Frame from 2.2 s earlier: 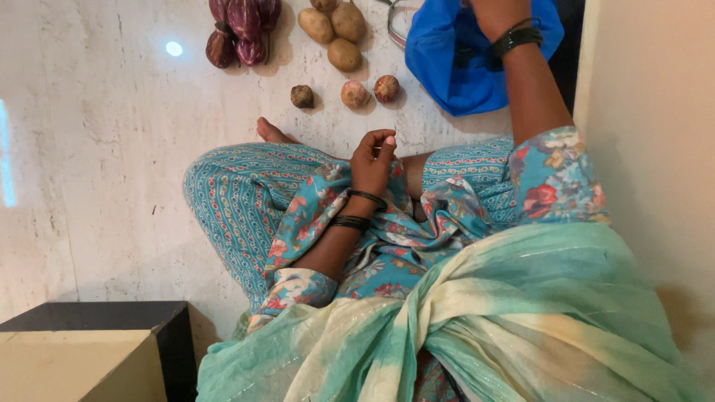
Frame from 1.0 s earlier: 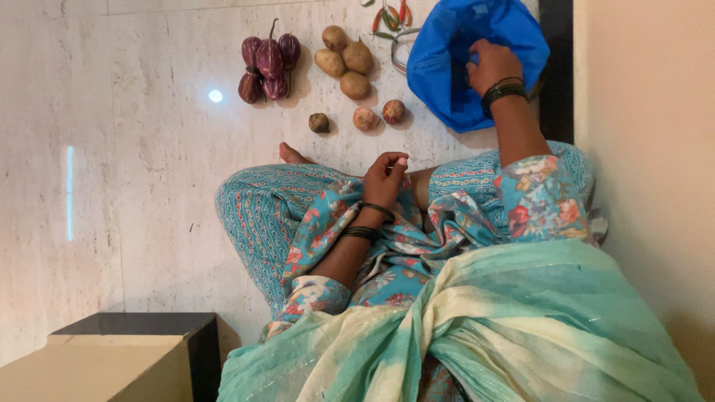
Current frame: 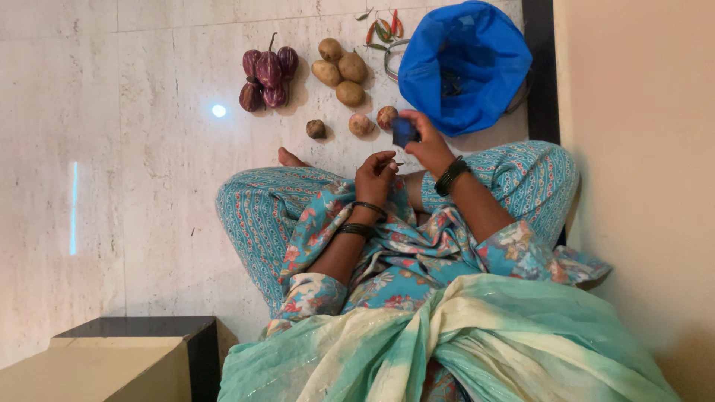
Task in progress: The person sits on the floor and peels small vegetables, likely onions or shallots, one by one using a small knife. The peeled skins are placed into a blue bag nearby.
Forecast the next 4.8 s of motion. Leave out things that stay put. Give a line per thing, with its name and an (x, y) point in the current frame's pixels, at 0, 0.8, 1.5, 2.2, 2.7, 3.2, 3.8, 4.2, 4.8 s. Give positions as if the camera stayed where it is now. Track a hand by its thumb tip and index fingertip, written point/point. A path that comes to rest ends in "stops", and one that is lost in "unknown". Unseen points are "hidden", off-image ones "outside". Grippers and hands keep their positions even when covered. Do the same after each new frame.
small dark blue cloth: (403, 132) (381, 149) (381, 150) (400, 150) (393, 155) (395, 153) (402, 148) (400, 148) (393, 152)
small green chili: (398, 164) hidden hidden (383, 154) (382, 157) (383, 155) (384, 152) (385, 152) hidden
left hand: (393, 164)/(392, 155) (373, 155)/(372, 153) (376, 154)/(375, 154) (373, 153)/(371, 155) (379, 156)/(375, 155) (380, 156)/(376, 156) (371, 152)/(369, 153) (375, 152)/(378, 154) (379, 157)/(376, 156)
right hand: (407, 147)/(400, 113) (386, 161)/(385, 149) (385, 157)/(375, 144) (390, 162)/(384, 146) (389, 165)/(380, 149) (386, 162)/(382, 152) (392, 157)/(386, 144) stops

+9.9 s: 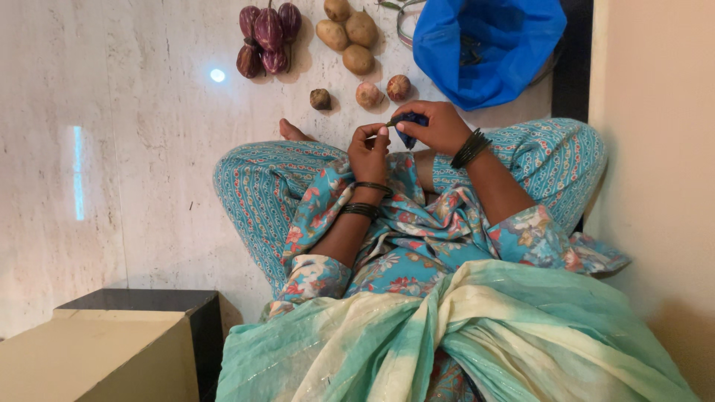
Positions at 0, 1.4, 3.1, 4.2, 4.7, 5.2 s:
small dark blue cloth: (410, 124) (418, 118) hidden hidden (424, 98) (403, 106)
small brown potato: hidden hidden hidden hidden (403, 90) (397, 131)
left hand: (384, 129)/(383, 129) (373, 128)/(371, 129) (391, 127)/(385, 120) (393, 123)/(392, 117) (376, 113)/(386, 108) (383, 113)/(396, 115)
right hand: (400, 128)/(396, 118) (407, 120)/(405, 110) outside (468, 13)/outside (412, 115)/(398, 74) (405, 95)/(399, 86)

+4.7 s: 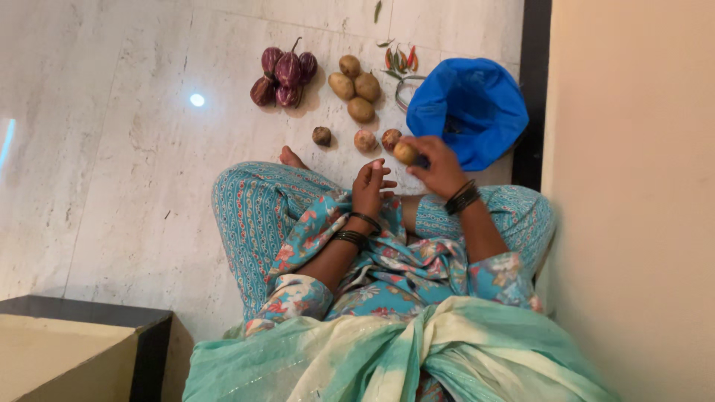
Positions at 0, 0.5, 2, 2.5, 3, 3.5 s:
small dark blue cloth: (421, 162) (403, 166) (398, 172) (400, 174) (385, 176) (384, 165)
small brown potato: (406, 153) (389, 185) (383, 178) (382, 175) (368, 174) (380, 175)
left hand: (377, 167)/(383, 164) (380, 168)/(390, 172) (383, 178)/(379, 165) (385, 176)/(379, 168) (365, 170)/(361, 165) (382, 173)/(379, 167)
right hand: (409, 174)/(405, 139) (407, 157)/(402, 149) (389, 171)/(389, 164) (390, 172)/(385, 163) (382, 180)/(380, 163) (389, 171)/(385, 157)

